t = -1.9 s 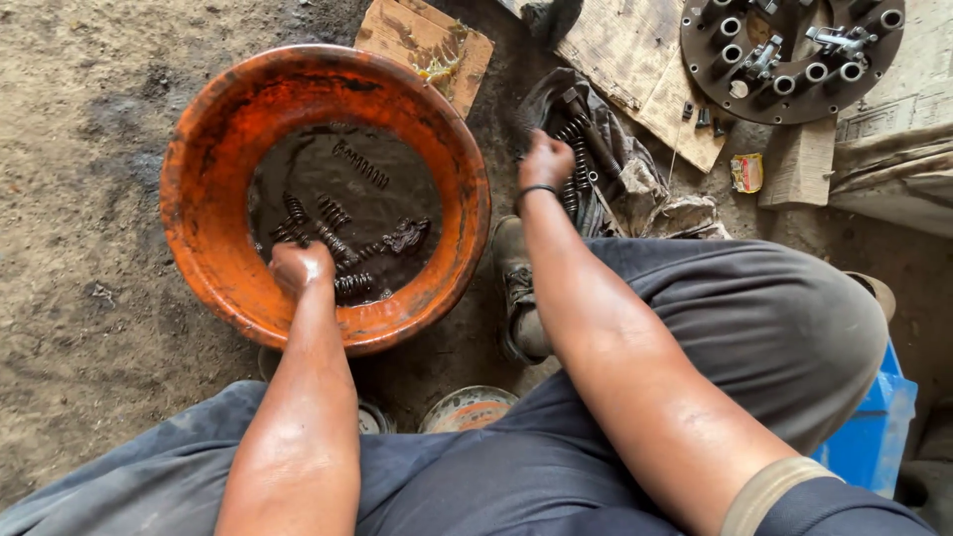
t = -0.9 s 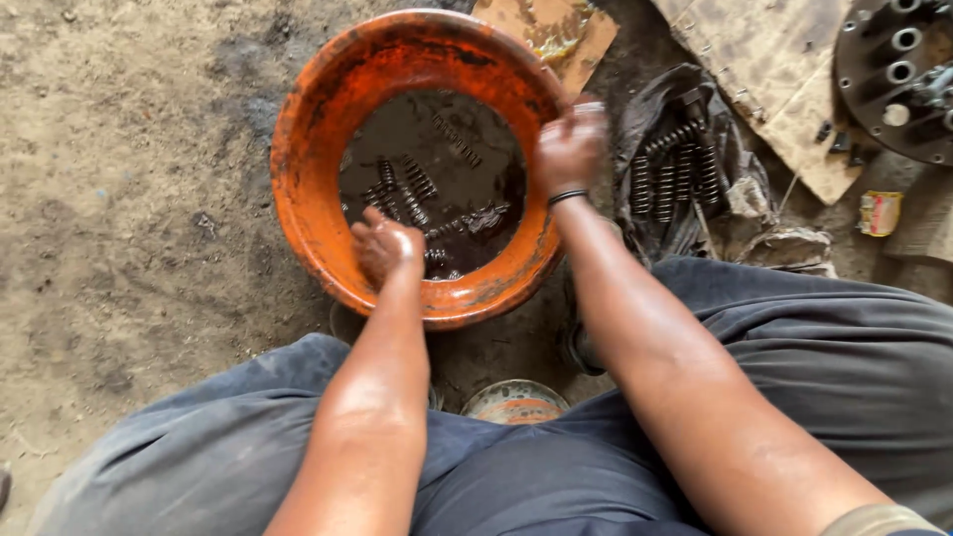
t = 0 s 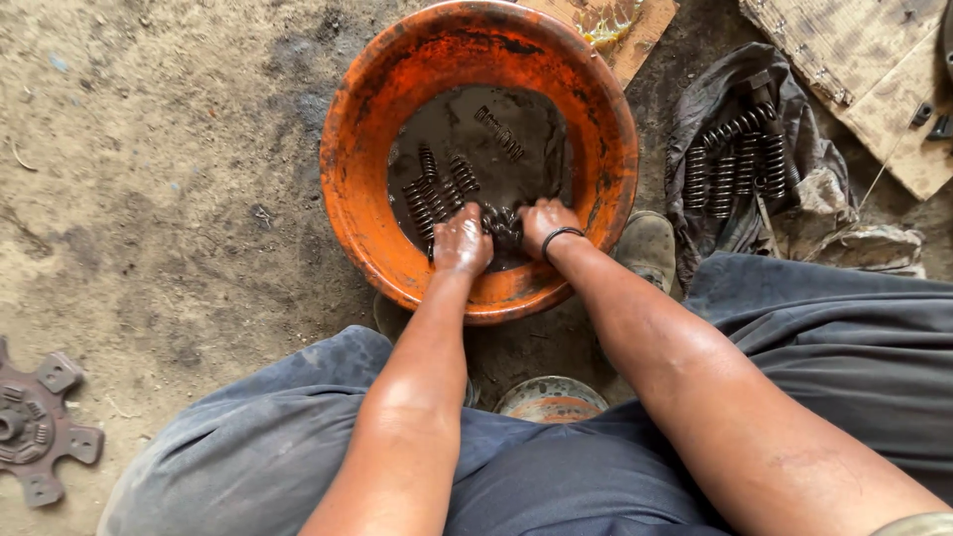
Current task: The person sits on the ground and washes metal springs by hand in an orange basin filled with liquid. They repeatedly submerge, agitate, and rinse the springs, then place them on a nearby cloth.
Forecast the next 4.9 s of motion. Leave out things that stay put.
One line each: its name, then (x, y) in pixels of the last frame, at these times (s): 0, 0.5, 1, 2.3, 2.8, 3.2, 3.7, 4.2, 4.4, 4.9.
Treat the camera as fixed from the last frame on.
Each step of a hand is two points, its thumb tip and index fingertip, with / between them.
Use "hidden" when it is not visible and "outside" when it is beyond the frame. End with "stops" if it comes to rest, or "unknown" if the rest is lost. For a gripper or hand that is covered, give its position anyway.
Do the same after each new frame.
dark metal coil spring: (453, 201) (458, 207) (435, 202) (471, 180) (501, 162) (507, 170) (514, 180) (522, 191) (489, 169) (494, 194)
small dark scrubbing rag: (505, 225) (523, 238) (521, 230) (490, 188) (513, 156) hidden hidden hidden hidden (519, 176)
left hand: (487, 238)/(477, 218) (443, 191)/(432, 186) (449, 198)/(425, 196) (444, 172)/(473, 177) (488, 156)/(504, 156) (468, 135)/(492, 158) (467, 151)/(489, 162) (497, 158)/(520, 153) (465, 142)/(487, 150) (470, 146)/(502, 174)
right hand: (531, 235)/(522, 216) (533, 271)/(521, 249) (530, 250)/(521, 233) (482, 196)/(489, 201) (510, 136)/(522, 140) (487, 151)/(501, 155) (492, 148)/(501, 165) (531, 126)/(531, 148) (496, 138)/(506, 155) (517, 159)/(529, 176)

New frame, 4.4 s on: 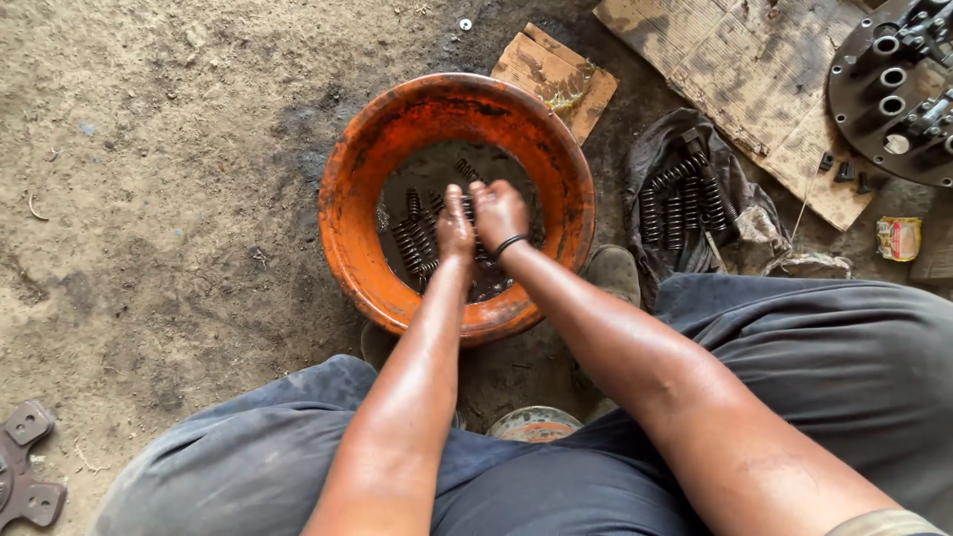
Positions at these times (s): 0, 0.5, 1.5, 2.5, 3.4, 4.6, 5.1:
dark metal coil spring: (471, 216) (476, 236) (441, 234) (446, 218) (441, 238) (469, 224) (469, 227)
small dark scrubbing rag: hidden (498, 222) (481, 256) (457, 220) (520, 224) hidden hidden
left hand: (449, 190)/(469, 199) (454, 193)/(483, 217) (418, 203)/(436, 210) (416, 182)/(436, 213) (403, 195)/(453, 210) (452, 213)/(466, 210) (447, 195)/(462, 204)
right hand: (476, 186)/(485, 201) (496, 205)/(507, 220) (476, 258)/(476, 254) (456, 202)/(459, 209) (511, 251)/(509, 242) (474, 204)/(480, 210) (459, 198)/(453, 212)

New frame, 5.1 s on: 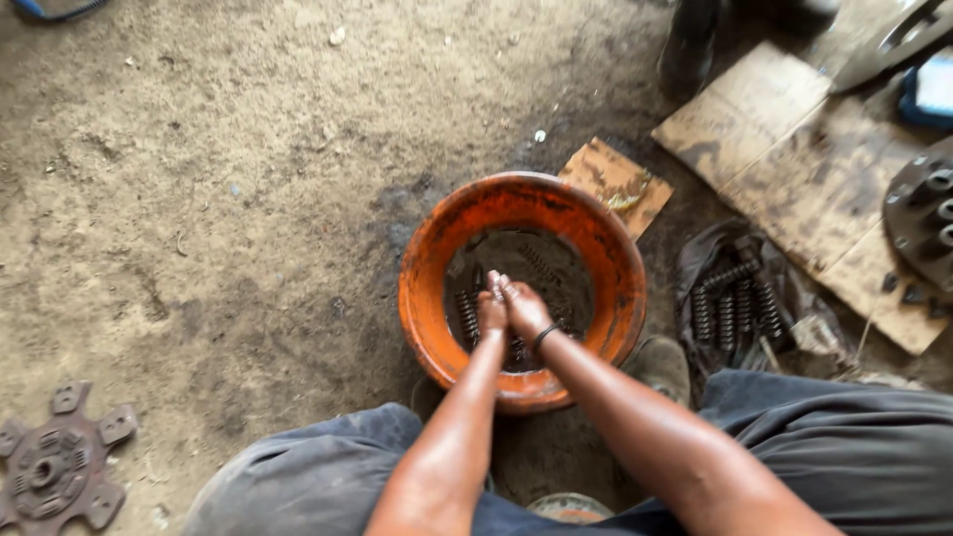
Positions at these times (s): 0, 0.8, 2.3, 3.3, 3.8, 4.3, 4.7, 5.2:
small dark scrubbing rag: hidden (531, 271) (548, 282) (539, 347) (501, 275) (519, 282) (523, 270) (517, 275)
left hand: (495, 277)/(507, 286) (520, 279)/(518, 289) (535, 309)/(525, 284) (496, 285)/(491, 291) (497, 274)/(508, 281) (510, 269)/(518, 273) (499, 274)/(505, 281) (505, 268)/(516, 274)
right hand: (508, 281)/(500, 293) (528, 258)/(523, 272) (545, 271)/(558, 283) (550, 351)/(545, 340) (494, 290)/(507, 277) (524, 278)/(527, 280) (523, 259)/(526, 265) (516, 270)/(520, 280)

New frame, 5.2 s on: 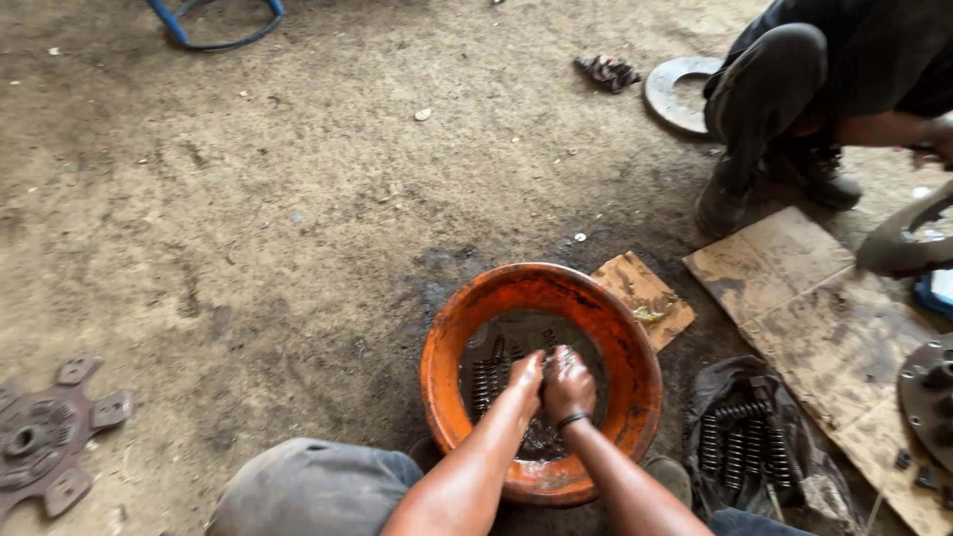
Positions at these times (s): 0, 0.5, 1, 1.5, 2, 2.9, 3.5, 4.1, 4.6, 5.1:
dark metal coil spring: (536, 382) (536, 387) (523, 382) (518, 383) (512, 384) (531, 372) (543, 376) (536, 382) (554, 357) (743, 408)
small dark scrubbing rag: (557, 359) (568, 399) (552, 443) (561, 429) (548, 396) (561, 337) (551, 327) (574, 377) (572, 387) (571, 396)
left hand: (542, 349)/(550, 357) (546, 385)/(538, 383) (543, 400)/(527, 387) (531, 391)/(519, 384) (520, 371)/(502, 367) (527, 357)/(539, 363) (543, 379)/(542, 360) (544, 378)/(537, 362) (547, 356)/(539, 366) (517, 409)/(512, 404)
right hand: (558, 353)/(557, 364) (558, 385)/(566, 391) (561, 450)/(552, 429) (565, 435)/(561, 426) (557, 409)/(543, 404) (557, 351)/(548, 334) (547, 334)/(539, 326) (567, 386)/(576, 368) (556, 378)/(572, 365) (723, 407)/(740, 423)

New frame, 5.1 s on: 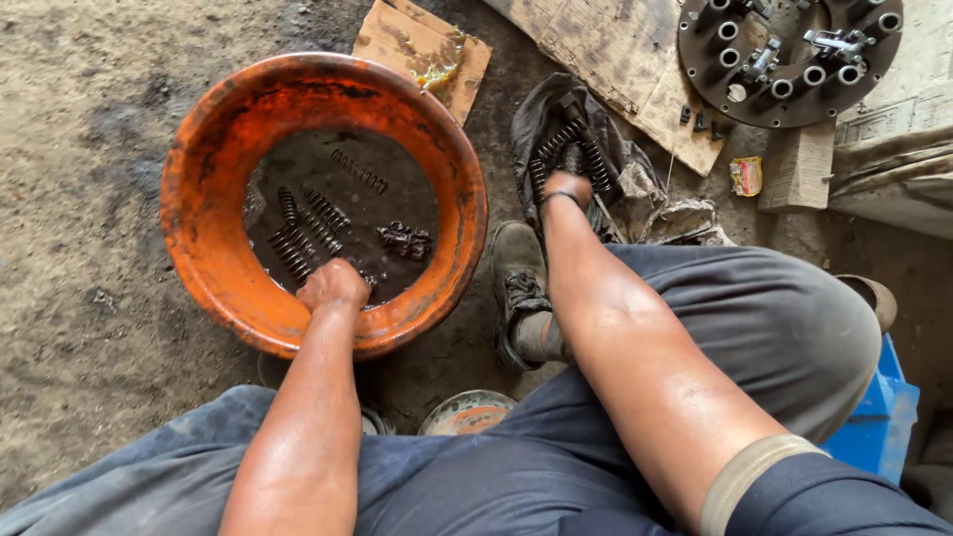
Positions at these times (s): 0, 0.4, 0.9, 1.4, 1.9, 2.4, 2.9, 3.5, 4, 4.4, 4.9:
dark metal coil spring: (572, 159) (577, 180) (583, 206) stops
dark metal coil spring: (362, 280) (362, 280) (362, 271) (361, 262) (328, 250) (309, 224) (312, 260) (326, 248) (372, 218) (381, 211) (392, 203)
small dark scrubbing rag: (405, 240) (405, 240) (394, 247) (412, 233) (403, 250) (405, 262) (403, 252) (343, 252) (382, 190) hidden hidden
left hand: (352, 286)/(346, 281) (353, 281)/(353, 279) (366, 279)/(363, 284) (368, 271)/(361, 252) (342, 255)/(316, 242) (293, 214)/(272, 206) (283, 241)/(303, 238) (305, 225)/(326, 229) (344, 206)/(369, 206) (316, 198)/(334, 202) (371, 188)/(386, 203)
right hand: (555, 167)/(574, 174) (587, 168)/(612, 160) (389, 273)/(388, 269) (424, 267)/(414, 246) (415, 275)/(402, 253) (415, 263)/(408, 248) (411, 258)/(404, 238) (348, 255)/(344, 255) (378, 187)/(389, 184) (326, 207)/(330, 214) (384, 180)/(378, 199)

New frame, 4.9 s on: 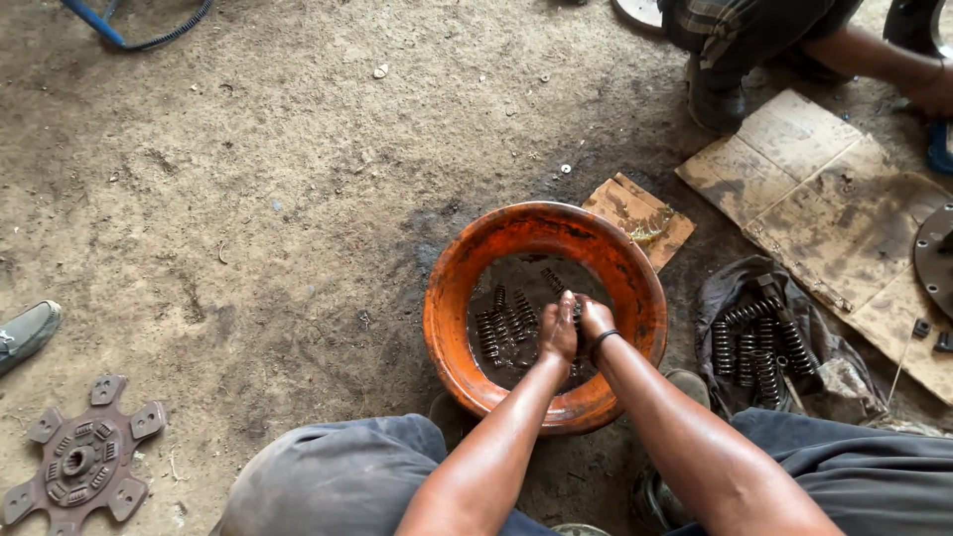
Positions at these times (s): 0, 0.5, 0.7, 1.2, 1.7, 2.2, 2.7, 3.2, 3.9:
dark metal coil spring: (576, 316) (547, 318) (533, 309) (527, 315) (523, 307) (526, 316) (519, 305) (582, 314) (564, 323)
small dark scrubbing rag: hidden hidden (547, 300) (545, 309) (589, 343) (572, 357) (526, 294) (583, 287) (559, 300)
left hand: (566, 299)/(570, 314) (524, 287)/(538, 288) (509, 273)/(527, 290) (500, 273)/(517, 290) (498, 271)/(527, 288) (513, 280)/(532, 293) (511, 293)/(527, 294) (563, 291)/(579, 292) (556, 298)/(565, 305)
right hand: (574, 296)/(564, 310) (556, 298)/(556, 306) (549, 299)/(554, 312) (542, 307)/(548, 312) (583, 365)/(576, 354) (571, 381)/(565, 368) (519, 296)/(530, 297) (584, 275)/(582, 278) (566, 286)/(553, 301)

